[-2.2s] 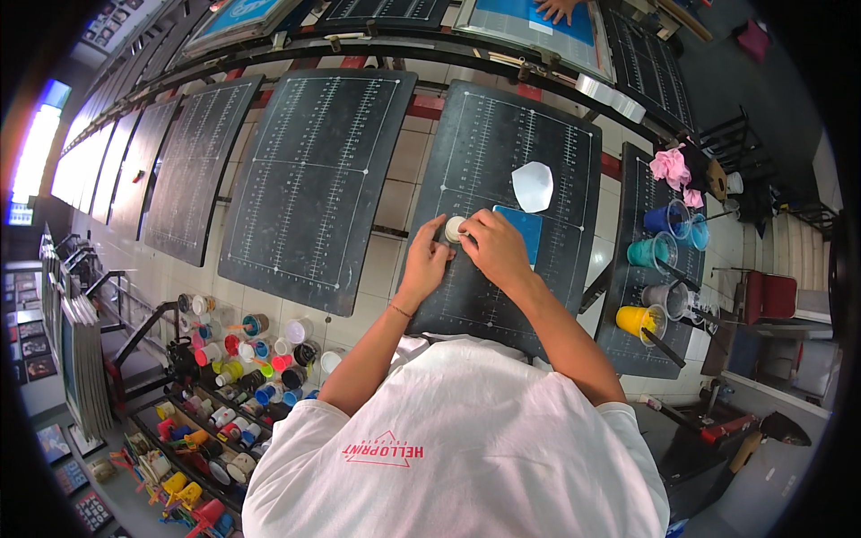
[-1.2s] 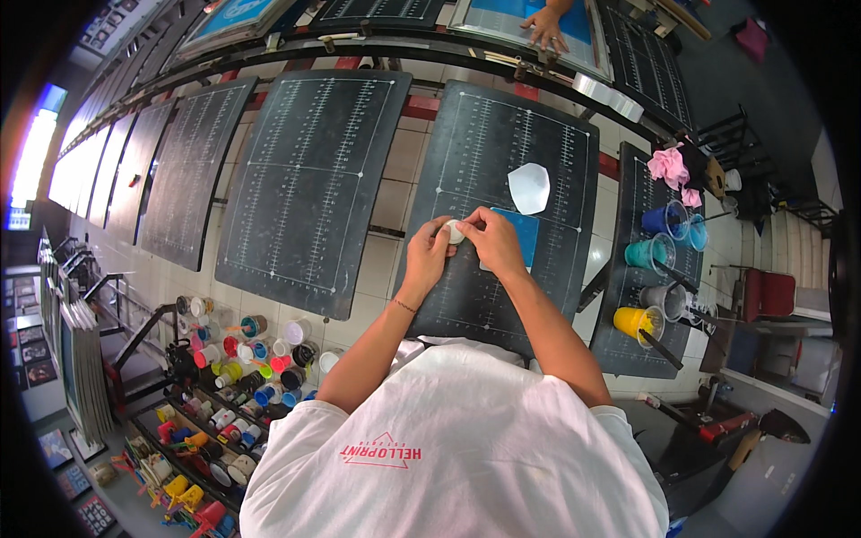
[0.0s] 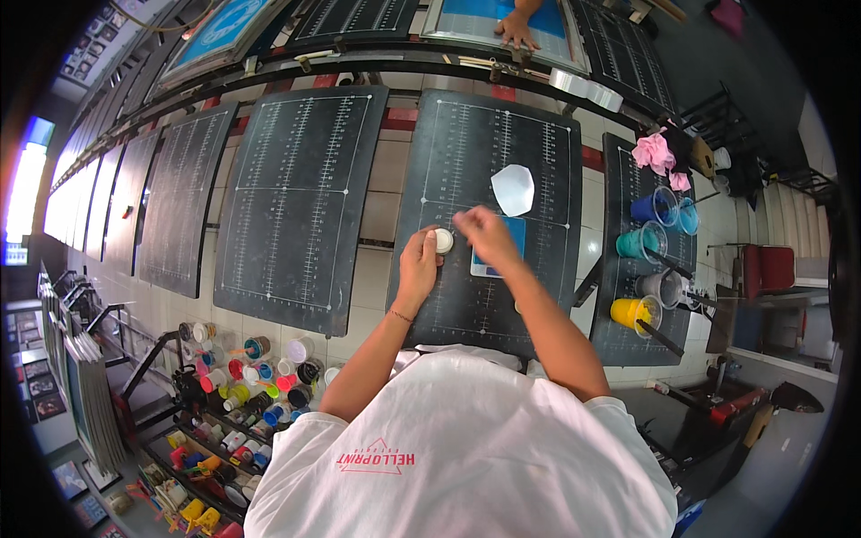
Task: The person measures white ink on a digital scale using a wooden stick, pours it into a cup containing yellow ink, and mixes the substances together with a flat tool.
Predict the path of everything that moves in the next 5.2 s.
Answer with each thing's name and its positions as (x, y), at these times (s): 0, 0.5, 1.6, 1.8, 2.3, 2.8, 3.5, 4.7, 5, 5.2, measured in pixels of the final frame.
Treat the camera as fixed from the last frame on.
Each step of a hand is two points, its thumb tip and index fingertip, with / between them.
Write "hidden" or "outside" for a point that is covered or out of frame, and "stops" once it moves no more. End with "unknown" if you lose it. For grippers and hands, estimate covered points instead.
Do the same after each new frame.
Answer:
small cream-white plastic bottle: (441, 242) (440, 242) (453, 255) (456, 254) (464, 254) (472, 254) (485, 249) (475, 269) (486, 270) (490, 264)
left hand: (430, 232)/(436, 230) (449, 256)/(432, 226) (458, 270)/(449, 240) (462, 271)/(456, 241) (466, 279)/(457, 262) (470, 274)/(469, 250) (475, 273)/(481, 246) (467, 290)/(474, 268) (474, 288)/(481, 266) (479, 286)/(487, 262)
right hand: (460, 213)/(467, 221) (526, 185)/(537, 181) (455, 264)/(463, 230) (460, 265)/(465, 231) (466, 262)/(465, 232) (495, 263)/(486, 230) (503, 263)/(507, 236) (490, 283)/(498, 264) (511, 282)/(495, 254) (512, 282)/(498, 254)

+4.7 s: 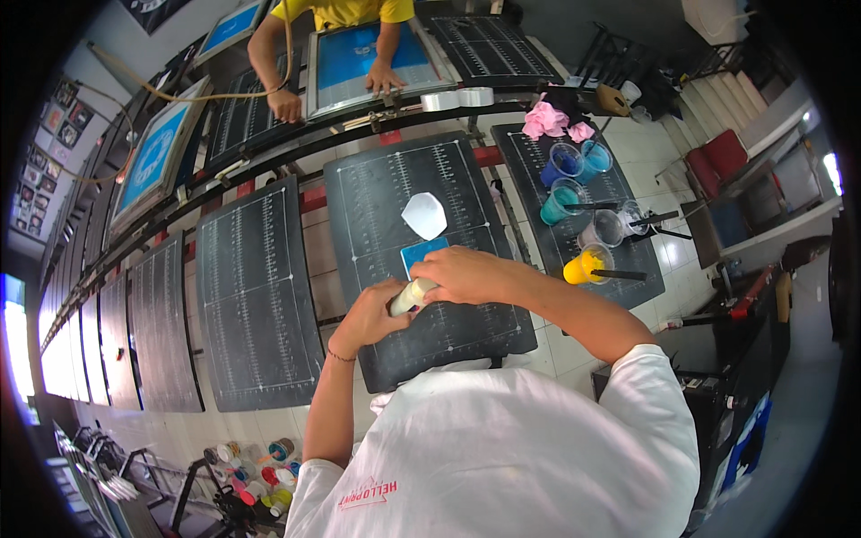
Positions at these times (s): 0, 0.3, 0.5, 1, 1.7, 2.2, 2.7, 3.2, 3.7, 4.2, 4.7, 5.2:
small cream-white plastic bottle: (410, 296) (417, 292) (417, 285) (419, 282) (420, 283) (419, 282) (417, 280) (418, 278) (421, 275) stops
left hand: (413, 316)/(412, 296) (415, 312)/(416, 291) (416, 308)/(418, 285) (419, 305)/(421, 282) (415, 309)/(419, 289) (416, 309)/(419, 289) (417, 306)/(416, 282) (416, 304)/(417, 286) (419, 301)/(417, 271) (422, 298)/(420, 268) (421, 302)/(422, 273) (426, 301)/(429, 273)
right hand: (426, 302)/(427, 283) (439, 292)/(414, 275) (439, 291)/(415, 273) (440, 291)/(425, 265) (446, 284)/(422, 265) (445, 289)/(425, 263) (442, 284)/(430, 257) (446, 281)/(426, 253) (437, 269)/(440, 252) (437, 271)/(446, 256) (439, 270)/(457, 262) (435, 274)/(449, 262)

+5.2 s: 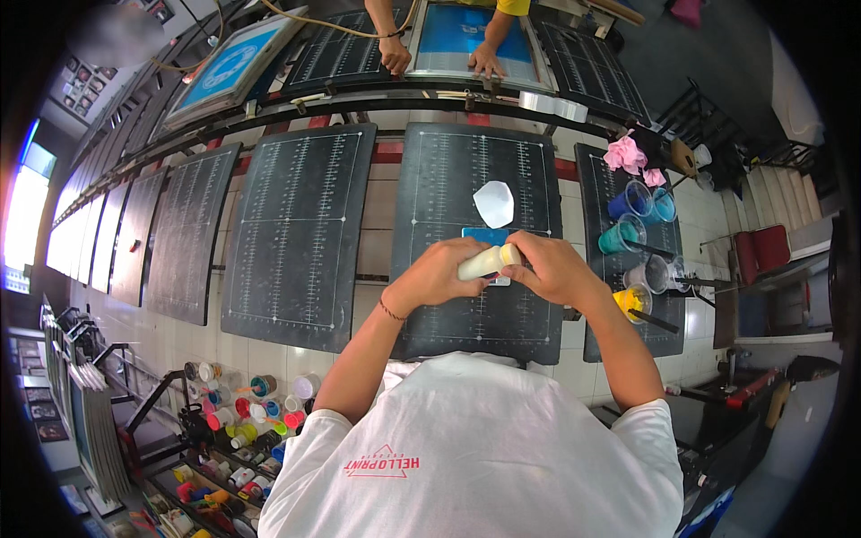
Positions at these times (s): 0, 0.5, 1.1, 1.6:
small cream-white plastic bottle: (487, 262) (481, 265) (457, 274) (468, 266)
left hand: (479, 284)/(490, 258) (476, 288)/(483, 264) (465, 297)/(456, 272) (477, 286)/(470, 261)
right hand: (503, 260)/(514, 254) (487, 261)/(507, 264) (460, 265)/(486, 274) (468, 277)/(495, 270)

